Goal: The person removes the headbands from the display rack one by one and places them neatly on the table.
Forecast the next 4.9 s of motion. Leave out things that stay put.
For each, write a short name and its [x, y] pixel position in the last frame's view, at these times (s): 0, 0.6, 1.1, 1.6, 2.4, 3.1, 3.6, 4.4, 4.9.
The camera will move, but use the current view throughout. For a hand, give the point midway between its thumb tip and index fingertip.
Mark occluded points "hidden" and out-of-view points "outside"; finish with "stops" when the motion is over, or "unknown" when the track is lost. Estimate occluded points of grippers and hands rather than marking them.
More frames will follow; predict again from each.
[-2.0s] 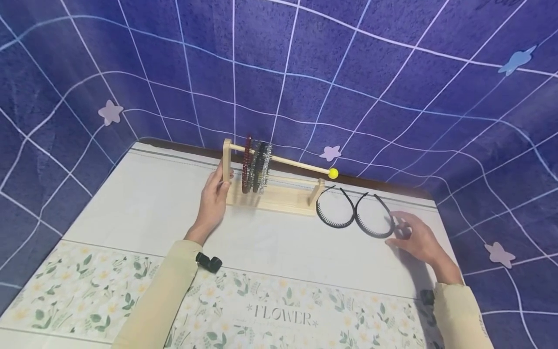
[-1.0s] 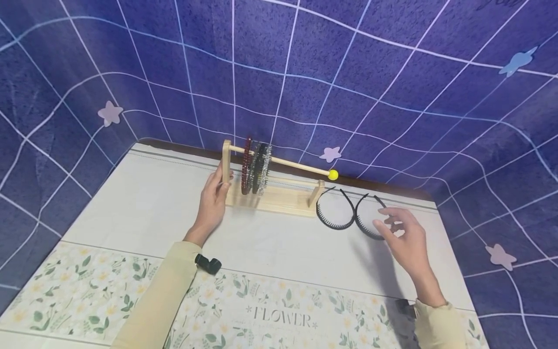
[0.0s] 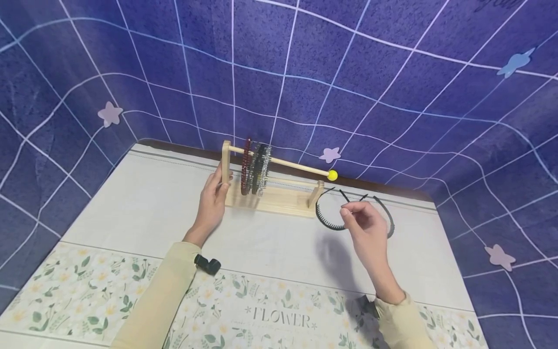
silver rhinestone headband: [264, 169] [264, 169] [264, 169] [264, 169] [264, 169] [265, 168] [265, 166] [272, 166] [283, 166]
right hand: [337, 209] [312, 207] [293, 201] [277, 199] [261, 183] [256, 181] [256, 184] [264, 183] [276, 179]

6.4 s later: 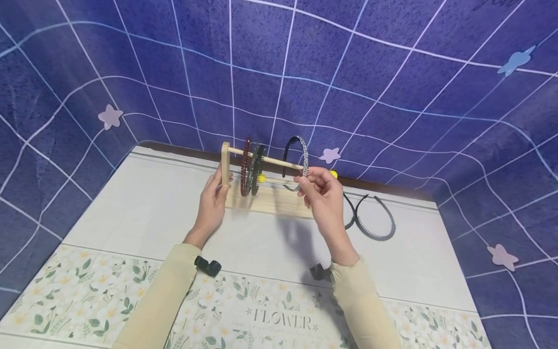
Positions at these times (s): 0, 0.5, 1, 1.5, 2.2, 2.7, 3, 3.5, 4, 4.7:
silver rhinestone headband: [296, 164] [308, 164] [320, 165] [335, 164] [349, 169] [355, 178] [363, 183] [366, 189] [372, 201] [384, 210]
right hand: [295, 177] [308, 178] [320, 178] [335, 176] [349, 181] [354, 191] [357, 197] [365, 205] [372, 217] [385, 232]

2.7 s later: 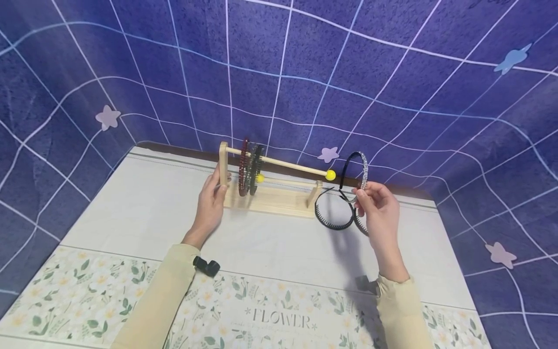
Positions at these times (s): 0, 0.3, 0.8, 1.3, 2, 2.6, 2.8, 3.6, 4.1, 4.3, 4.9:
silver rhinestone headband: [353, 177] [361, 182] [365, 188] [371, 200] [383, 209] [395, 217] [401, 219] [416, 224] stops
right hand: [353, 190] [355, 197] [363, 204] [371, 216] [383, 231] [399, 239] [405, 239] [420, 245] [422, 247] [421, 248] [417, 250]

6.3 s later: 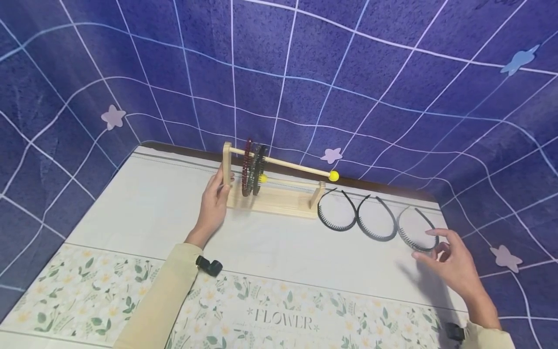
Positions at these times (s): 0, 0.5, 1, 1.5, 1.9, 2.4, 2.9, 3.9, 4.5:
right hand: [415, 243] [386, 239] [363, 233] [334, 219] [312, 212] [294, 206] [281, 200] [254, 186] [250, 184]

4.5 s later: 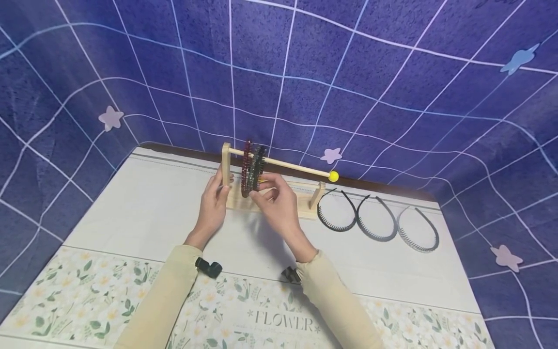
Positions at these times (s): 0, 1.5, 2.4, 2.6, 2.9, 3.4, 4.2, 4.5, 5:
black toothed headband: [258, 170] [274, 168] [282, 165] [284, 165] [288, 163] [297, 161] [323, 159] [330, 159] [339, 162]
right hand: [250, 185] [267, 183] [279, 180] [281, 179] [286, 177] [294, 176] [320, 174] [329, 175] [340, 177]

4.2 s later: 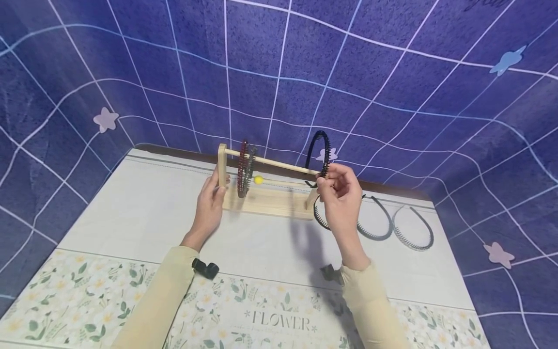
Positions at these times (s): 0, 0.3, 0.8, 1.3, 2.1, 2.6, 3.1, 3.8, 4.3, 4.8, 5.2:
black toothed headband: [318, 159] [325, 159] [335, 162] [343, 169] [353, 187] [356, 201] [347, 215] [340, 236] [331, 254] [331, 257] [331, 259]
right hand: [316, 174] [324, 175] [335, 177] [343, 183] [351, 204] [356, 215] [353, 238] [348, 259] [343, 275] [343, 280] [340, 283]

